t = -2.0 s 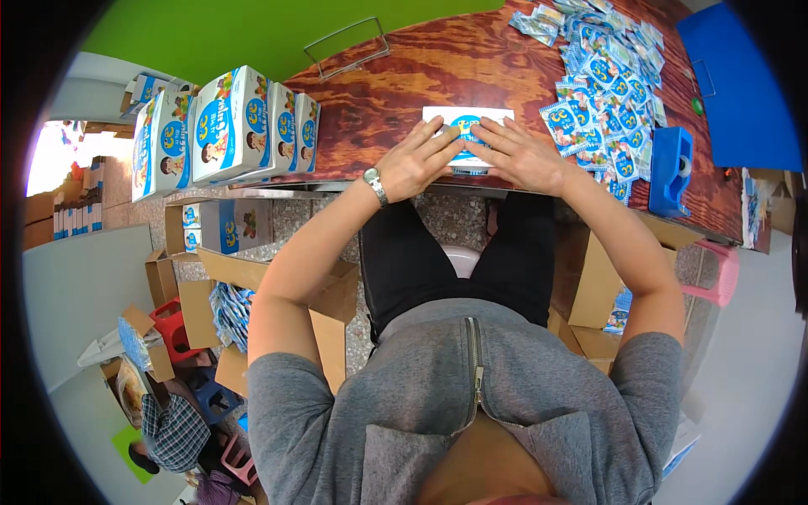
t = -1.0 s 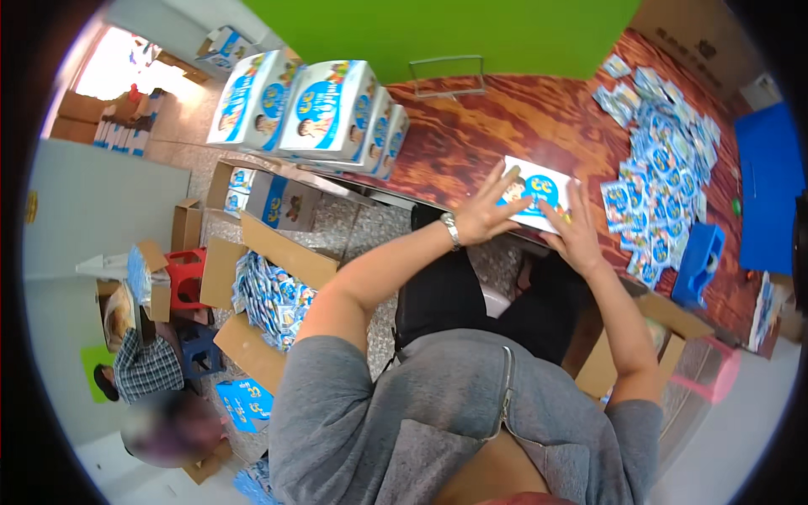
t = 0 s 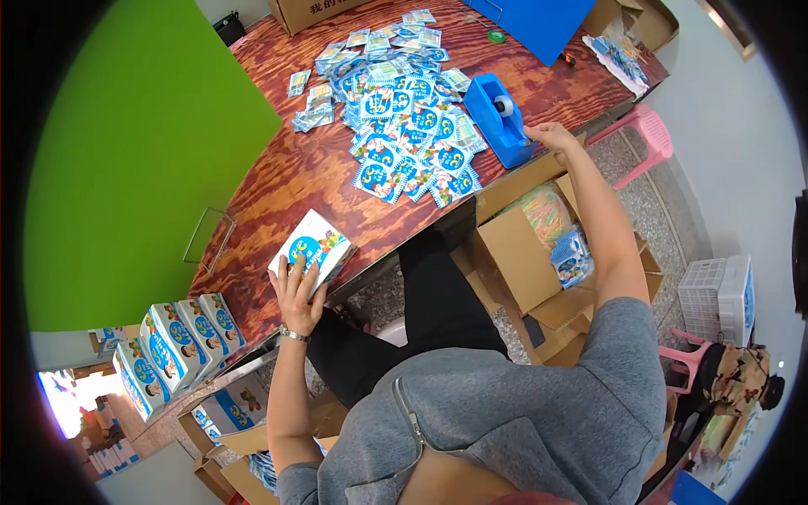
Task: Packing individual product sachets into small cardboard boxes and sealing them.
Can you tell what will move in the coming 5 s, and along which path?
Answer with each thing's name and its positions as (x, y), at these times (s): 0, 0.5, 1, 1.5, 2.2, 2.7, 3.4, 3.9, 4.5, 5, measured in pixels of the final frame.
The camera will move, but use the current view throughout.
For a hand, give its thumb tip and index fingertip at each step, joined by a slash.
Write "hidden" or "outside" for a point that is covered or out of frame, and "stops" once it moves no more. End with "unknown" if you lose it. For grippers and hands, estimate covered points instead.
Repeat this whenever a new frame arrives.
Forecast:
closed white and blue product box: (312, 254) (311, 250) (311, 249) (313, 251) (310, 250) (143, 320) (143, 343) (143, 343) hidden hidden
strip of clear tape: (521, 133) (532, 169) (347, 259) (335, 268) hidden hidden hidden hidden hidden hidden
left hand: (321, 284)/(316, 265) (322, 284)/(317, 264) (332, 277)/(321, 260) (333, 278)/(327, 265) (336, 266)/(328, 256) (178, 329)/(169, 321) (302, 217)/(285, 199) (350, 148)/(316, 138) (360, 151)/(325, 157) unknown
right hand: (522, 129)/(523, 136) (532, 162)/(532, 166) (350, 257)/(350, 257) (339, 269)/(343, 264) (344, 250)/(344, 212) (161, 297)/(144, 274) (259, 129)/(254, 98) outside unknown

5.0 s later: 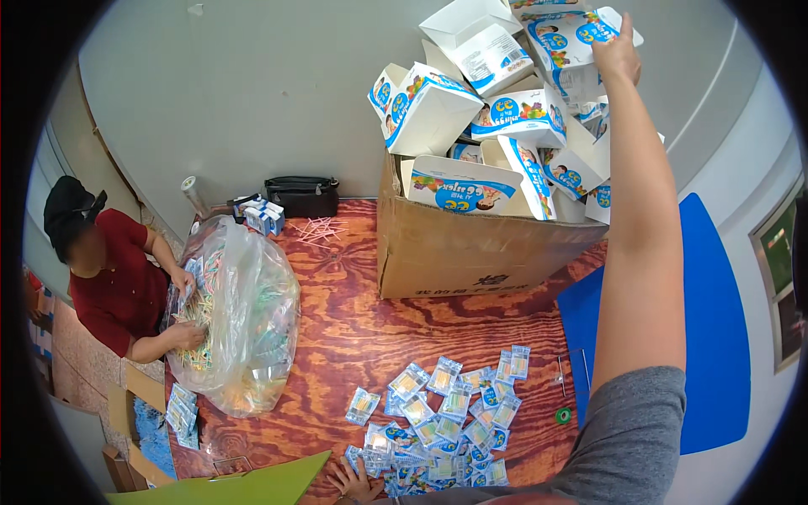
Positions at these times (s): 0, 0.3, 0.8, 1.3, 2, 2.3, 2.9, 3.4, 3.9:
open white and blue product box: (574, 48) (583, 50) (634, 163) (353, 389) (328, 411) stops
open white and blue product box: (645, 154) (645, 154) hidden hidden (636, 150) (638, 149) (691, 143) (528, 400) (337, 438)
open white and blue product box: hidden hidden hidden hidden hidden hidden (655, 129) (427, 393) (311, 388)
right hand: (594, 37)/(627, 20) (594, 48)/(620, 27) (662, 206)/(672, 173) (376, 432)/(359, 425) (636, 157)/(678, 159) (641, 157)/(661, 163) (700, 170)/(702, 171) (540, 403)/(538, 396) (372, 445)/(368, 439)

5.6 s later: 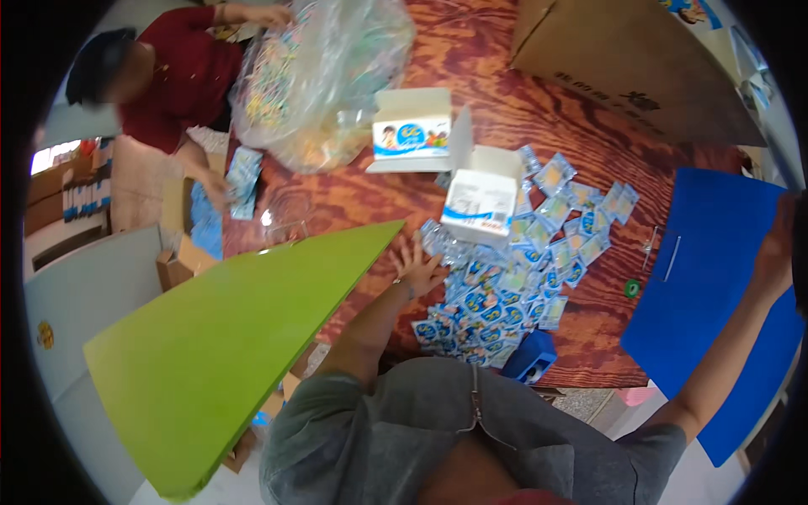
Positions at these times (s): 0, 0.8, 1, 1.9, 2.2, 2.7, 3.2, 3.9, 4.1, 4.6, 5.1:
open white and blue product box: (482, 198) (482, 198) (488, 186) (311, 324) (287, 298) (279, 296) stops
open white and blue product box: (414, 131) (414, 131) (414, 131) (414, 131) (397, 180) (378, 239) (376, 283) (342, 309) (346, 299) (323, 308) (323, 308)
open white and blue product box: hidden (567, 370) (546, 389) (368, 362) (321, 369) (390, 412) (428, 404) (406, 291) stops
stack of blue sachets: hidden hidden hidden hidden hidden hidden hidden hidden (456, 313) (433, 311) (450, 337)
left hand: (446, 279)/(441, 256) (517, 241)/(494, 184) (510, 220)/(500, 161) (324, 337)/(295, 339) (309, 317)/(280, 322) (357, 287)/(369, 286) (376, 312)/(396, 315) (382, 322)/(384, 312) (379, 305)/(383, 302) (403, 336)/(410, 325) (389, 327)/(389, 310)
right hand: (798, 247)/(792, 215) (572, 379)/(573, 372) (554, 389)/(554, 384) (402, 346)/(404, 345) (361, 356)/(363, 356) (424, 386)/(426, 387) (450, 368)/(452, 371) (451, 295)/(449, 283) (448, 313)/(466, 304) (434, 314)/(446, 307) (439, 336)/(461, 331)

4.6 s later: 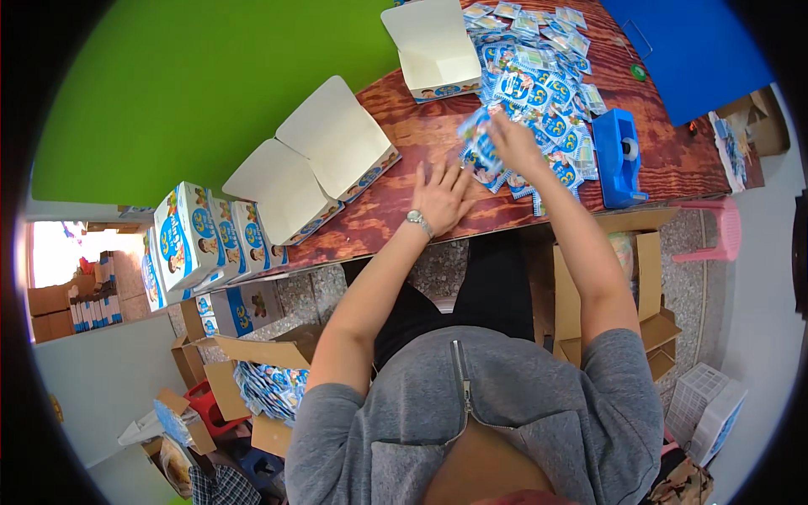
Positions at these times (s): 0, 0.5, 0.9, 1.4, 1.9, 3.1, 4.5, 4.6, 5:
stack of blue sachets: (481, 136) (518, 163) (515, 161) (563, 153) (464, 195) (466, 210) (466, 211) (466, 211) (458, 210)
left hand: (464, 199)/(464, 167) (442, 209)/(432, 178) (439, 209)/(431, 180) (447, 210)/(440, 177) (466, 210)/(455, 161) (457, 218)/(454, 202) (451, 221)/(448, 205) (451, 221)/(449, 205) (445, 219)/(443, 206)
right hand: (484, 133)/(492, 126) (505, 166)/(526, 149) (520, 173)/(532, 141) (559, 165)/(571, 130) (472, 206)/(464, 170) (527, 75)/(546, 78) (550, 74)/(573, 63) (550, 76)/(570, 63) (536, 130)/(542, 101)

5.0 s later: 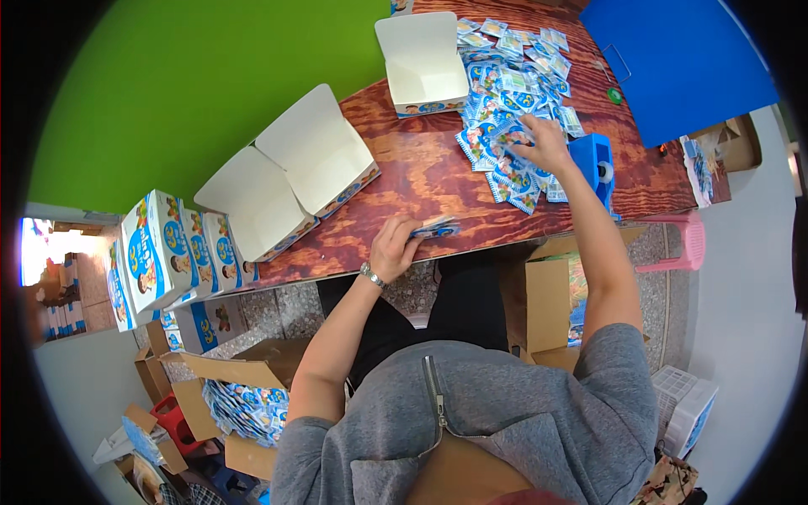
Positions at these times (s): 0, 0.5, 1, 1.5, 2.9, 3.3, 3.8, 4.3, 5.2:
open white and blue product box: (423, 67) (423, 67) (423, 67) (423, 67) (423, 67) (423, 67) (423, 67) (423, 67) (426, 146)
stack of blue sachets: (434, 229) (428, 218) (422, 220) (429, 221) (429, 220) (433, 224) (438, 224) (421, 217) (485, 125)
left hand: (420, 237)/(419, 224) (421, 240)/(421, 226) (427, 241)/(412, 195) (424, 239)/(419, 210) (428, 238)/(419, 209) (426, 241)/(422, 209) (429, 240)/(426, 207) (426, 236)/(399, 182) (456, 199)/(460, 174)
right hand: (513, 149)/(521, 121) (433, 216)/(411, 180) (432, 212)/(429, 189) (512, 157)/(534, 147) (482, 171)/(475, 136) (518, 193)/(501, 170) (449, 179)/(435, 140) (436, 242)/(410, 186) (487, 150)/(481, 115)

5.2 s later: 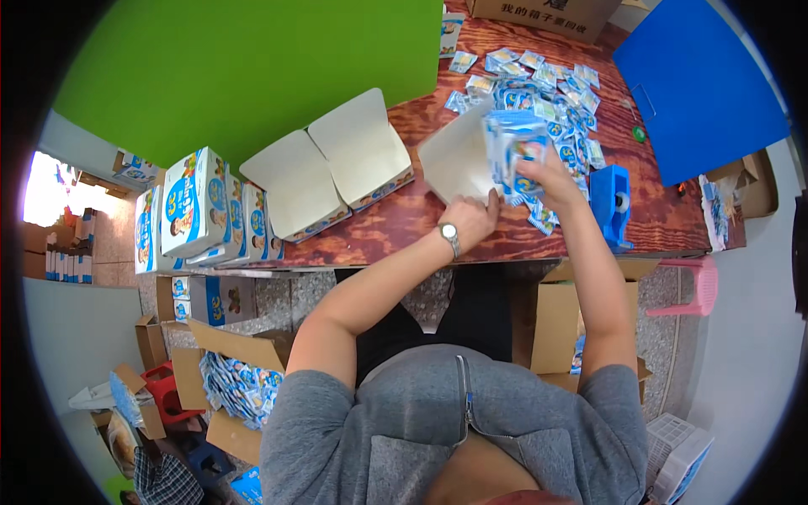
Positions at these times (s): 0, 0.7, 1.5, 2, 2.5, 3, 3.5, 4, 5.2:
open white and blue product box: (461, 162) (396, 190) (374, 185) stops
stack of blue sachets: (515, 149) (407, 205) (393, 198) stops
stack of blue sachets: hidden hidden (502, 205) (478, 212) (469, 187) (486, 225) (465, 189) (465, 222) (470, 242)
left hand: (481, 214)/(487, 192) (395, 256)/(409, 237) (492, 210)/(484, 195) (465, 216)/(457, 210) (474, 205)/(463, 187) (489, 247)/(482, 197) (465, 231)/(446, 198) (473, 240)/(452, 191) (464, 254)/(459, 234)
right hand: (515, 168)/(513, 138) (517, 197)/(519, 174) (542, 194)/(556, 186) (543, 200)/(553, 198) (516, 194)/(532, 185) (490, 234)/(487, 203) (459, 185)/(486, 175) (477, 234)/(460, 198) (523, 171)/(531, 152)

